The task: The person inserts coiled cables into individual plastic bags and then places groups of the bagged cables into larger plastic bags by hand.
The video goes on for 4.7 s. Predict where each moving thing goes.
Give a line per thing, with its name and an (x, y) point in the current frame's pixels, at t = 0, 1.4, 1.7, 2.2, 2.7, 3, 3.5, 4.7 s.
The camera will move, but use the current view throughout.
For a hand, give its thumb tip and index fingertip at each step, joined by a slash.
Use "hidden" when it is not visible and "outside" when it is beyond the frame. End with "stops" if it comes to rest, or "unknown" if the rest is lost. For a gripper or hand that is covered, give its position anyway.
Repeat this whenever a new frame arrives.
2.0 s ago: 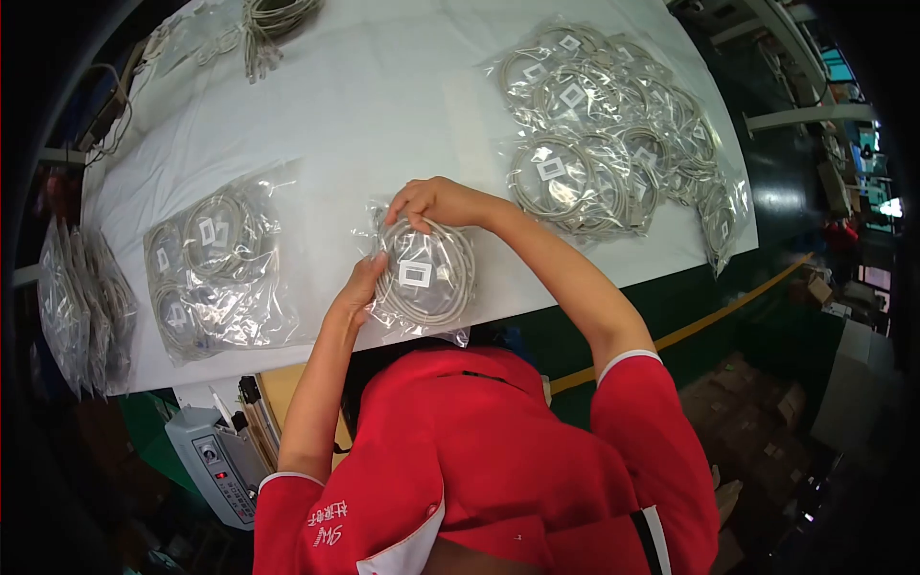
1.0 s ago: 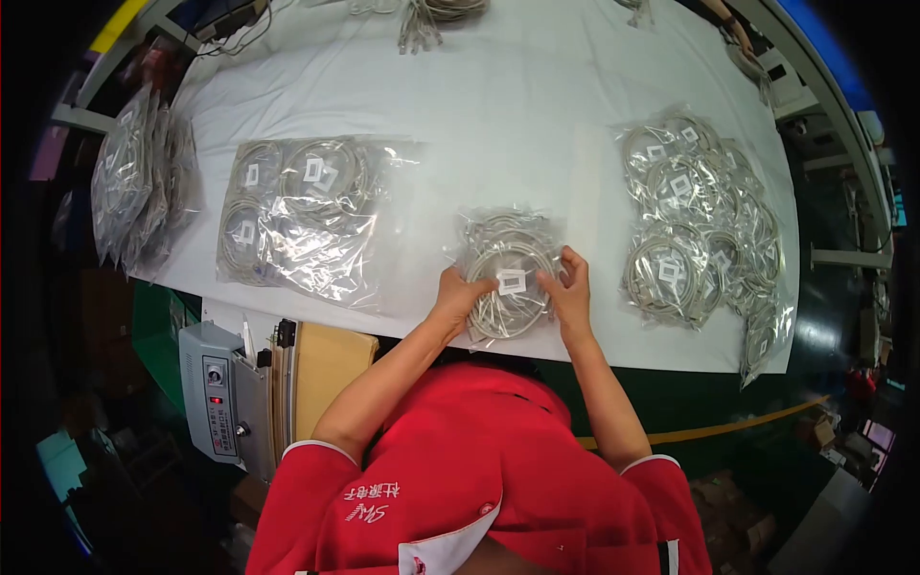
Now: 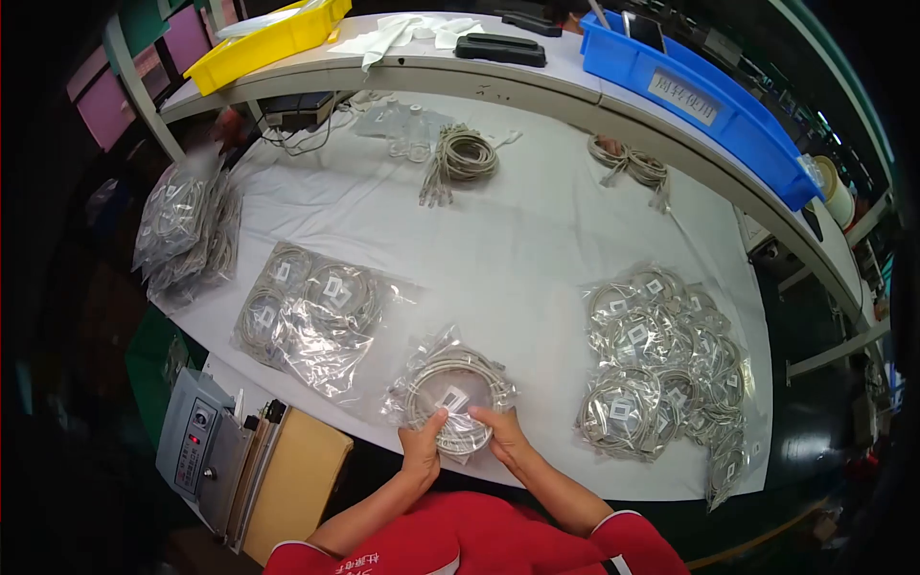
stack of bagged coiled grey cables: (454, 397) (329, 362) (322, 364) (283, 352) (256, 330) (265, 310) stops
large clear bag of bagged cables: (319, 316) (292, 324) (278, 327) (273, 331) (274, 314) (273, 292) stops
stack of bagged coiled grey cables: hidden hidden hidden hidden hidden (593, 402) (613, 410) (517, 421)
left hand: (446, 413)/(432, 399) (306, 408)/(302, 413) (312, 408)/(304, 413) (315, 402)/(305, 407) (277, 365)/(259, 344) (291, 332)/(278, 310) (516, 414)/(519, 408) (504, 419)/(501, 419)
right hand: (472, 411)/(479, 383) (351, 348)/(351, 355) (346, 350)/(349, 354) (309, 356)/(314, 364) (307, 356)/(314, 363) (471, 388)/(473, 378) (632, 423)/(642, 427) (616, 419)/(635, 414)

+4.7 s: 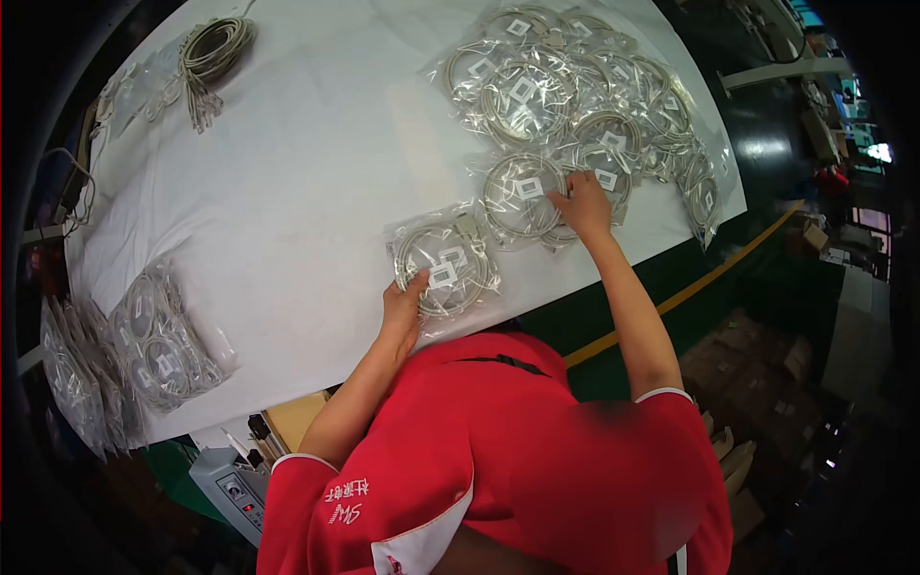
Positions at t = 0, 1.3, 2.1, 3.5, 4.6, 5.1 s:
stack of bagged coiled grey cables: (443, 266) (487, 265) (485, 260) (520, 260) stops
bagged coiled grey cable: hidden (561, 204) (573, 193) (529, 274) stops
left hand: (428, 272)/(427, 269) (443, 262)/(449, 256) (447, 267)/(438, 254) unknown
right hand: (555, 195)/(574, 180) (581, 198)/(593, 177) (602, 207)/(603, 200) unknown

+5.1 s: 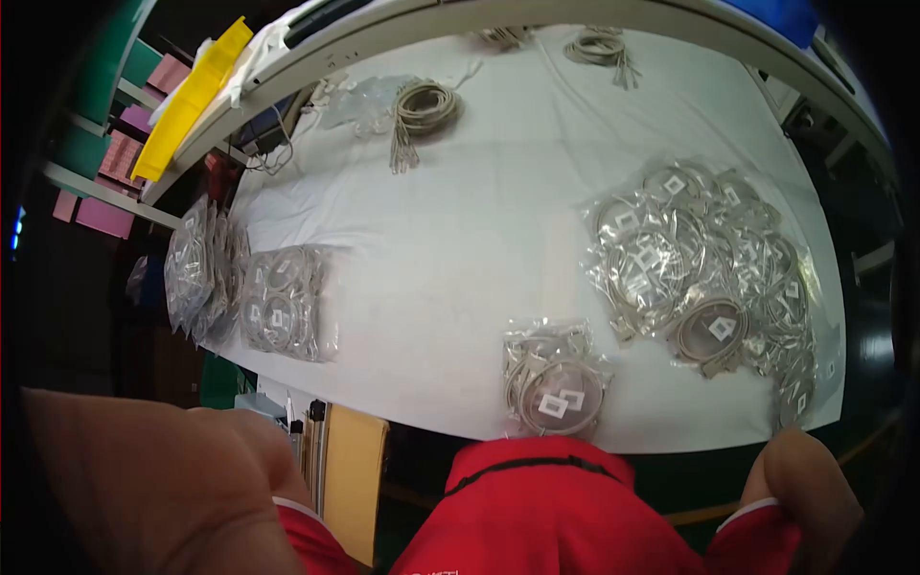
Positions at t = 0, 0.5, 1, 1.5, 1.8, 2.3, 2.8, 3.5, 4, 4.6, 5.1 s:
stack of bagged coiled grey cables: (555, 382) (550, 378) (554, 373) (492, 346) (475, 335) (548, 358) (550, 362) (548, 355) (547, 360) (579, 390) (579, 389)
large clear plastic bag: hidden hidden hidden hidden hidden (168, 94) (182, 83) (397, 254) (367, 292) (415, 291) (444, 308)
left hand: (290, 526)/(102, 435) (546, 392)/(526, 366) (536, 389)/(519, 345) (471, 359)/(470, 345) (424, 363)/(434, 353) (178, 86)/(175, 78) (191, 71)/(186, 77) (433, 319)/(437, 311) (409, 342)/(421, 327) (437, 286)/(421, 272) (375, 315)/(383, 302)
right hand: (864, 408)/(876, 352) (566, 384)/(596, 344) (578, 382)/(581, 334) (533, 387)/(529, 356) (511, 343)/(525, 318) (563, 370)/(575, 357) (563, 372)/(577, 354) (563, 372)/(574, 354) (566, 367)/(572, 351) (595, 403)/(602, 382) (594, 403)/(601, 382)

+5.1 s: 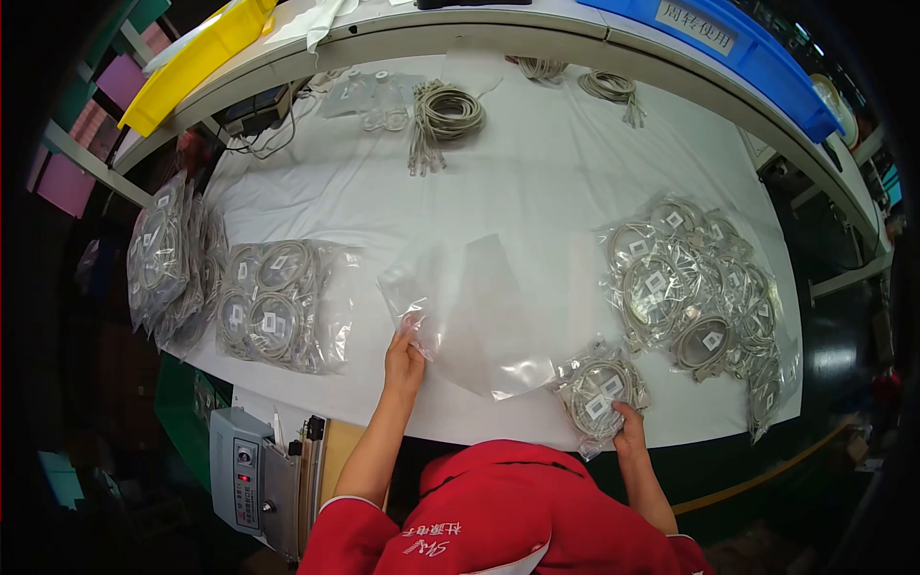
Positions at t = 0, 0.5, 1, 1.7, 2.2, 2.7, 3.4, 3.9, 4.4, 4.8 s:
stack of bagged coiled grey cables: (601, 394) (599, 394) (600, 394) (619, 415) (575, 407) (516, 352) (486, 274) (453, 272) stops
large clear plastic bag: (477, 319) (373, 289) (490, 241) (477, 300) (489, 309) (513, 327) (482, 334) (477, 325) (458, 331) (458, 331)
stack of bagged coiled grey cables: (704, 342) (704, 342) (704, 342) (704, 342) (704, 342) (704, 342) (704, 342) (704, 342) (673, 379) (619, 391)
left hand: (402, 325)/(408, 311) (301, 294)/(302, 268) (489, 213)/(478, 194) (517, 373)/(534, 348) (528, 336)/(540, 328) (593, 394)/(603, 382) (434, 409)/(444, 417) (492, 413)/(494, 423) (652, 377)/(646, 370) (593, 395)/(593, 394)
right hand: (613, 405)/(614, 388) (613, 406)/(616, 386) (611, 408)/(615, 386) (633, 428)/(630, 411) (597, 408)/(592, 392) (554, 363)/(554, 347) (500, 288)/(498, 284) (679, 371)/(683, 371) (689, 393)/(694, 383) (714, 366)/(720, 362)

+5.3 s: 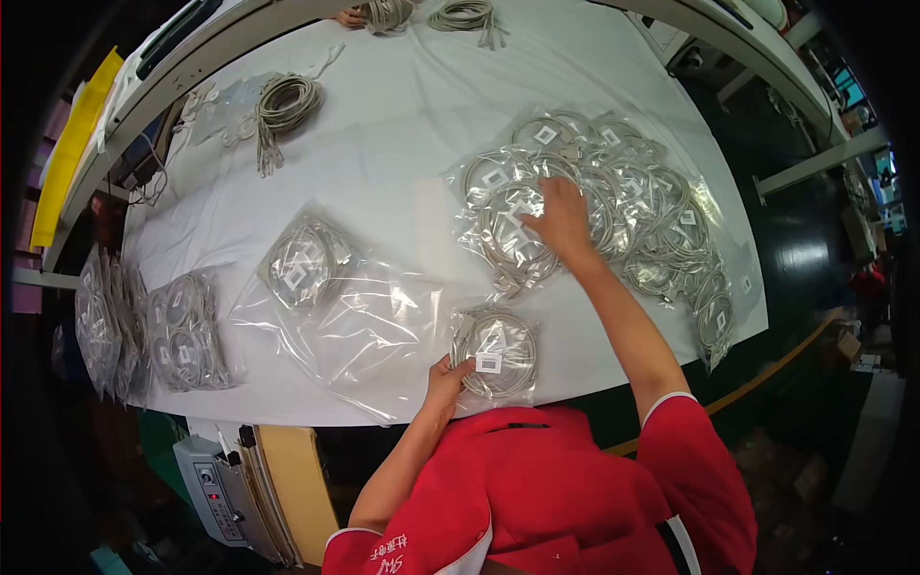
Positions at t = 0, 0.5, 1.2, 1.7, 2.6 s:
stack of bagged coiled grey cables: (494, 354) (473, 343) (458, 341) (462, 338) (467, 340)
bagged coiled grey cable: hidden (516, 244) (514, 247) (464, 340) hidden
left hand: (470, 357)/(473, 354) (441, 349)/(449, 345) (430, 343)/(434, 345) (431, 348)/(438, 342) (448, 342)/(444, 329)
right hand: (524, 220)/(533, 195) (512, 303)/(522, 291) (544, 243)/(551, 231) (492, 326)/(502, 310) (502, 311)/(483, 310)

